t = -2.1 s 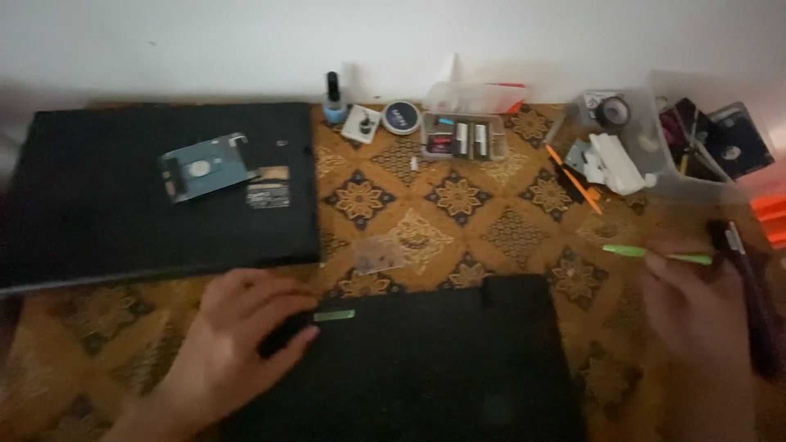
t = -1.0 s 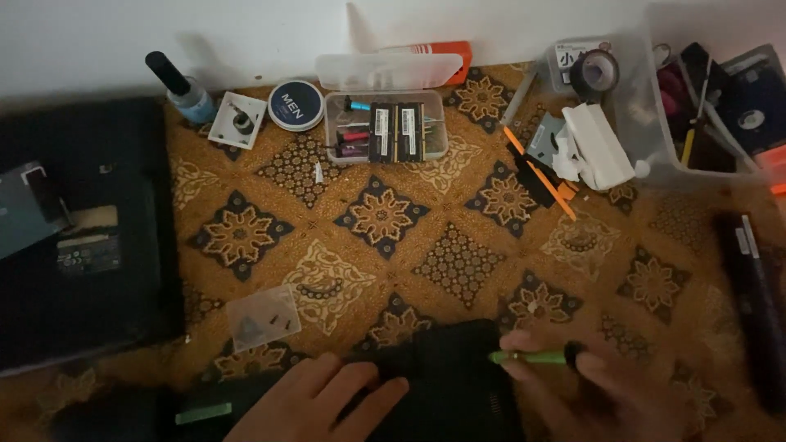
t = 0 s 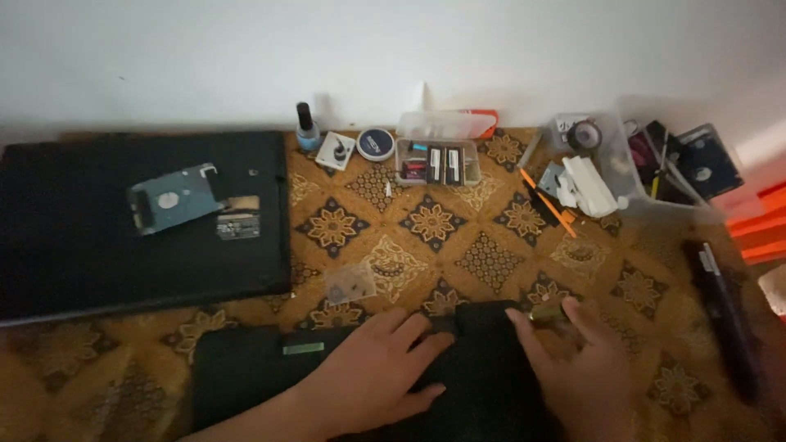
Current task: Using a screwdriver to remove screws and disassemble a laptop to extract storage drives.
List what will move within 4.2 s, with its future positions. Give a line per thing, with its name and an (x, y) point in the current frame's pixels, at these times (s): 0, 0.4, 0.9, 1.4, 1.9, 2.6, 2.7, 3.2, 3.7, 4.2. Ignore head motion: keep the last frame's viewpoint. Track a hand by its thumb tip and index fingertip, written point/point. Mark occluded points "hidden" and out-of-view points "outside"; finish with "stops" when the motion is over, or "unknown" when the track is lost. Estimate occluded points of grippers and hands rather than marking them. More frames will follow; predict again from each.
green precision screwdriver: (547, 311) (543, 313) (542, 310) (548, 311) (552, 308) (533, 308) (536, 311) (527, 314) (536, 308) (534, 302)
left hand: (442, 393)/(454, 339) (440, 397)/(452, 343) (410, 335)/(406, 311) (353, 291)/(357, 259) (362, 299)/(363, 264) (436, 439)/(465, 370) (440, 440)/(467, 367) (477, 432)/(496, 341) stops
right hand: (513, 317)/(542, 320) (519, 324)/(541, 307) (532, 326)/(544, 310) (530, 321)/(532, 314) (527, 321)/(537, 312) (523, 328)/(533, 306) (518, 330)/(539, 312) (506, 326)/(540, 307) (505, 325)/(522, 315) (525, 323)/(522, 301)

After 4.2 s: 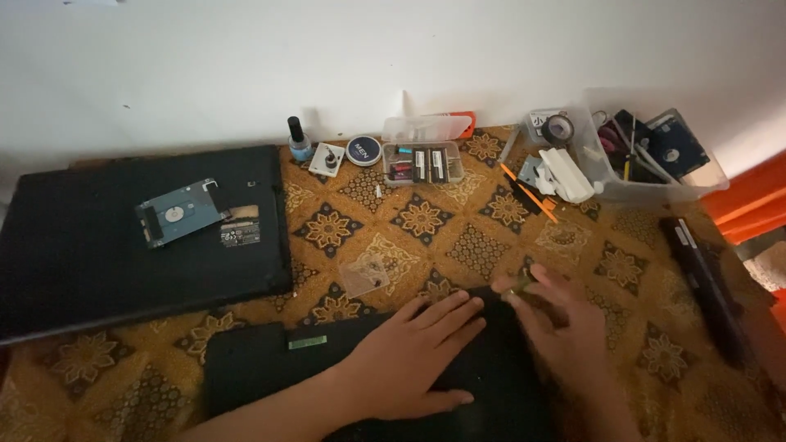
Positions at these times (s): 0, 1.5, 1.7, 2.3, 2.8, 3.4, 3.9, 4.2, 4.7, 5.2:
green precision screwdriver: (522, 284) (522, 287) (526, 279) (534, 280) (528, 281) (519, 292) (525, 288) (528, 287) (542, 285) (518, 294)
left hand: (470, 399)/(487, 320) (470, 400)/(484, 322) (469, 399)/(484, 320) (468, 399)/(483, 320) (469, 399)/(483, 320) (469, 399)/(484, 319) (469, 399)/(484, 319) (469, 399)/(484, 320) (470, 387)/(476, 309) (447, 319)/(447, 317)
right hand: (515, 304)/(511, 284) (515, 297)/(499, 283) (514, 296)/(542, 258) (521, 292)/(520, 278) (518, 292)/(511, 279) (516, 309)/(535, 278) (520, 303)/(543, 265) (518, 296)/(502, 285) (527, 303)/(578, 268) (503, 311)/(561, 270)

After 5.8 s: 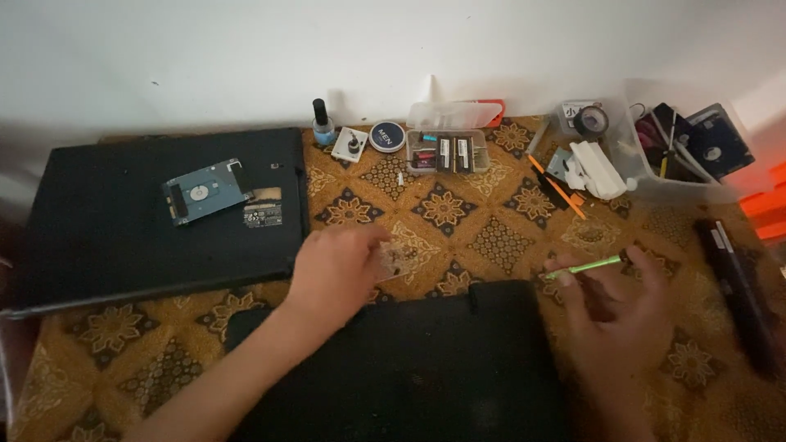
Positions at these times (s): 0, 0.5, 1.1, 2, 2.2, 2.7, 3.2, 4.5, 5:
green precision screwdriver: (585, 266) (587, 263) (577, 270) (558, 273) (563, 269) (573, 265) (570, 268) (571, 270) (564, 272)
left hand: (367, 249)/(387, 238) (468, 390)/(498, 340) (469, 398)/(494, 333) stops
right hand: (564, 271)/(614, 246) (567, 274)/(617, 250) (551, 276)/(560, 284) (537, 272)/(549, 284) (555, 282)/(573, 265) (546, 271)/(551, 263) (539, 280)/(579, 248) (548, 284)/(590, 252) (541, 284)/(587, 257)

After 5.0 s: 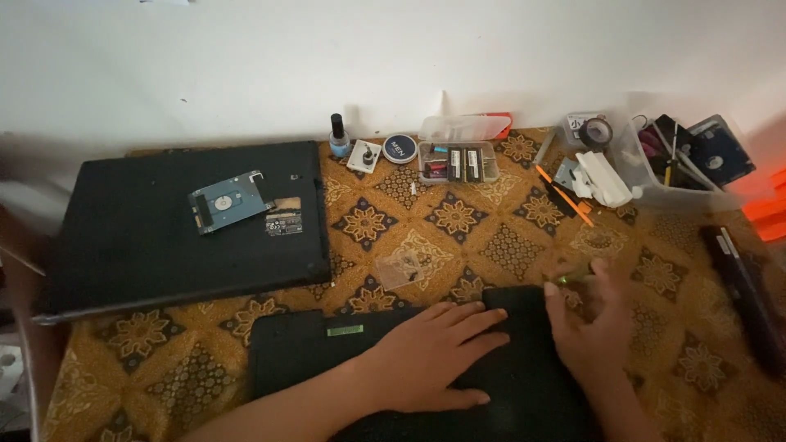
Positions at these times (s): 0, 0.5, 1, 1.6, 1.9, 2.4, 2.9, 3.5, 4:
green precision screwdriver: (574, 277) (577, 274) (583, 271) (592, 270) (588, 270) (589, 271) (595, 274) (551, 303) (571, 290)
left hand: (487, 401)/(510, 338) (486, 400)/(509, 337) (486, 401)/(509, 338) (485, 400)/(509, 336) (485, 401)/(509, 336) (486, 399)/(509, 337) (485, 400)/(509, 336) (488, 343)/(488, 303) (441, 268)/(421, 305)
right hand: (551, 289)/(595, 263) (557, 286)/(597, 261) (564, 286)/(612, 256) (573, 279)/(626, 251) (570, 280)/(620, 251) (570, 282)/(621, 255) (578, 281)/(630, 257) (535, 316)/(595, 285) (554, 299)/(620, 276)

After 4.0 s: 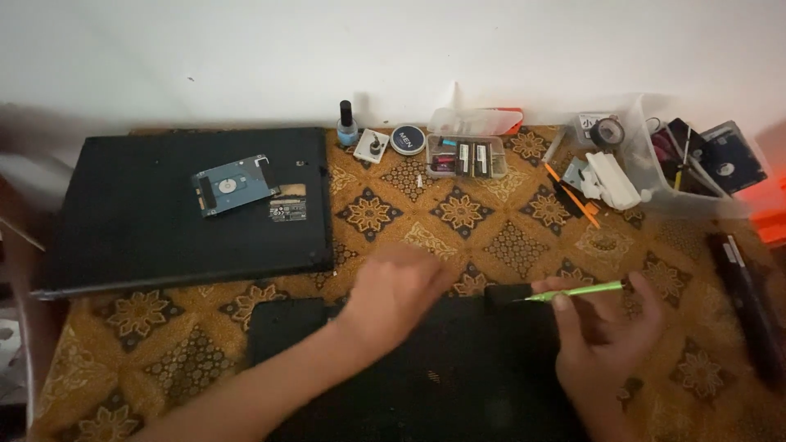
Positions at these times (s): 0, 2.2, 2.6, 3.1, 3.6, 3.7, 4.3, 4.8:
green precision screwdriver: (577, 291) (478, 321) (466, 332) (484, 352) (463, 333) (462, 337) (459, 329) (462, 329)
left hand: (446, 262)/(425, 299) outside outside outside outside/(382, 438) outside/(382, 437) outside outside
right hand: (559, 299)/(629, 278) (471, 356)/(494, 291) (456, 360)/(477, 302) (494, 351)/(468, 340) (453, 346)/(465, 306) (454, 358)/(462, 321) (464, 343)/(470, 305) (460, 352)/(476, 308)

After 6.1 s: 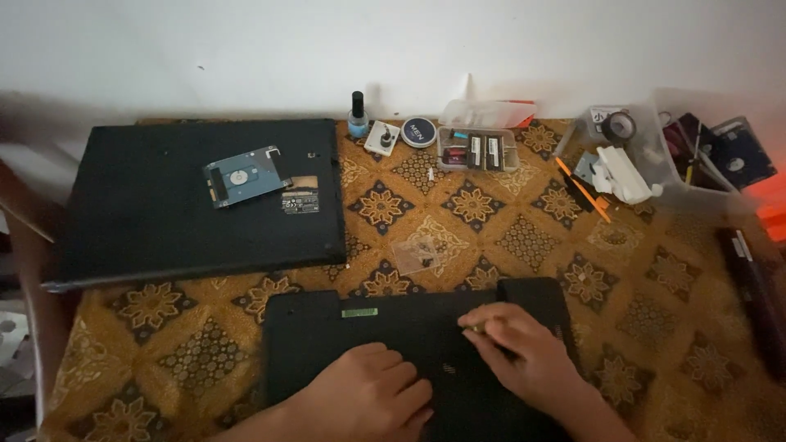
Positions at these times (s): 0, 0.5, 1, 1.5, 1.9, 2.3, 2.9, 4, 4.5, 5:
green precision screwdriver: (479, 328) (486, 324) (502, 316) (529, 323) (567, 302) (617, 292) (649, 303) (615, 302) (610, 314) (610, 311)
left hand: (434, 413)/(414, 405) (432, 417)/(419, 401) (433, 417)/(418, 401) (470, 355)/(466, 335) (428, 272)/(428, 269) (395, 273)/(395, 279) (397, 339)/(395, 329) (393, 369)/(397, 353) (395, 366)/(398, 354) (394, 357)/(397, 346)
right hand: (475, 343)/(480, 307) (488, 335)/(498, 293) (495, 326)/(491, 306) (514, 332)/(562, 288) (551, 312)/(618, 289) (597, 299)/(681, 275) (631, 300)/(683, 279) (590, 303)/(605, 294) (580, 310)/(599, 307) (593, 317)/(620, 299)

